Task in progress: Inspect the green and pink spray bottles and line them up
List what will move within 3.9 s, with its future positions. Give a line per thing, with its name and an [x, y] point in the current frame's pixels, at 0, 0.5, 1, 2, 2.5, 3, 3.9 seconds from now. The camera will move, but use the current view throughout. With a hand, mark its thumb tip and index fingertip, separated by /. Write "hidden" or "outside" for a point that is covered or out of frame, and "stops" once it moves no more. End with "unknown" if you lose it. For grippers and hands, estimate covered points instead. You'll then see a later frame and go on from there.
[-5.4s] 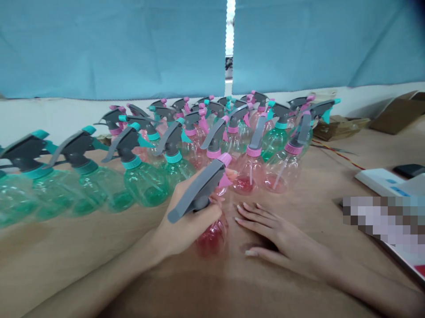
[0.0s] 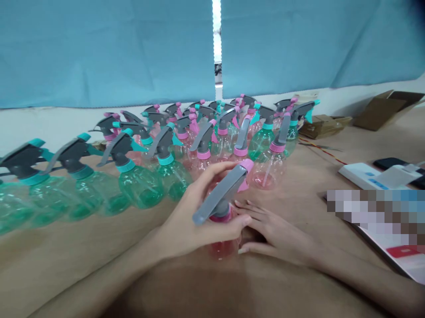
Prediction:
pink spray bottle with grey trigger head: [222, 217] [217, 220] [212, 223] [220, 222] [224, 222] [268, 238] [321, 172]
right hand: [242, 256]/[228, 216] [242, 255]/[228, 213] [241, 254]/[227, 211] [241, 265]/[228, 213] [224, 284]/[222, 213] [256, 284]/[247, 241] [315, 187]/[312, 161]

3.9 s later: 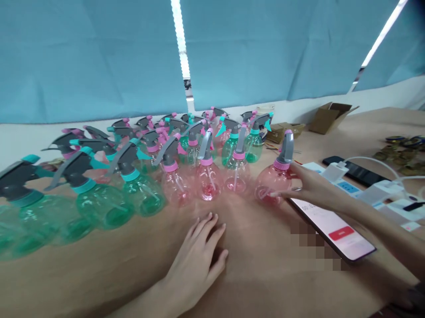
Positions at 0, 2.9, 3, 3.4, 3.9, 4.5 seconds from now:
pink spray bottle with grey trigger head: [277, 177] hidden hidden [269, 162] stops
pink spray bottle with grey trigger head: [175, 178] [185, 173] [184, 173] [183, 175] stops
left hand: [222, 251]/[225, 228] [197, 190]/[168, 176] [197, 188]/[168, 177] [193, 189]/[169, 179] stops

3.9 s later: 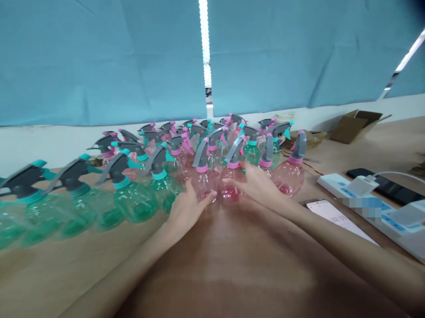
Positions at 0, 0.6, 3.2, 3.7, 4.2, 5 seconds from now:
green spray bottle with grey trigger head: hidden hidden hidden outside outside [179, 287]
right hand: [227, 179]/[235, 165] [231, 180]/[236, 164] [157, 255]/[156, 246] outside/[18, 288] outside outside/[171, 260]

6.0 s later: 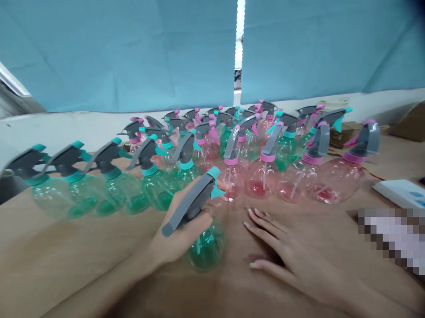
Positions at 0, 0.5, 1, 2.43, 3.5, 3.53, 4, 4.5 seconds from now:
green spray bottle with grey trigger head: [208, 245] [205, 228] hidden [208, 234] stops

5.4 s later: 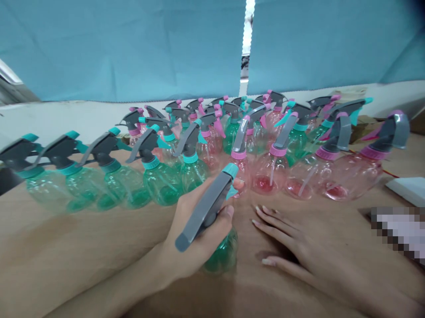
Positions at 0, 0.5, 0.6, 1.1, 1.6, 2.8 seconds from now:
left hand: [232, 211]/[244, 185] [228, 212]/[243, 189] [225, 214]/[244, 196] [222, 216]/[232, 212] [226, 213]/[242, 195] [227, 217]/[244, 188]

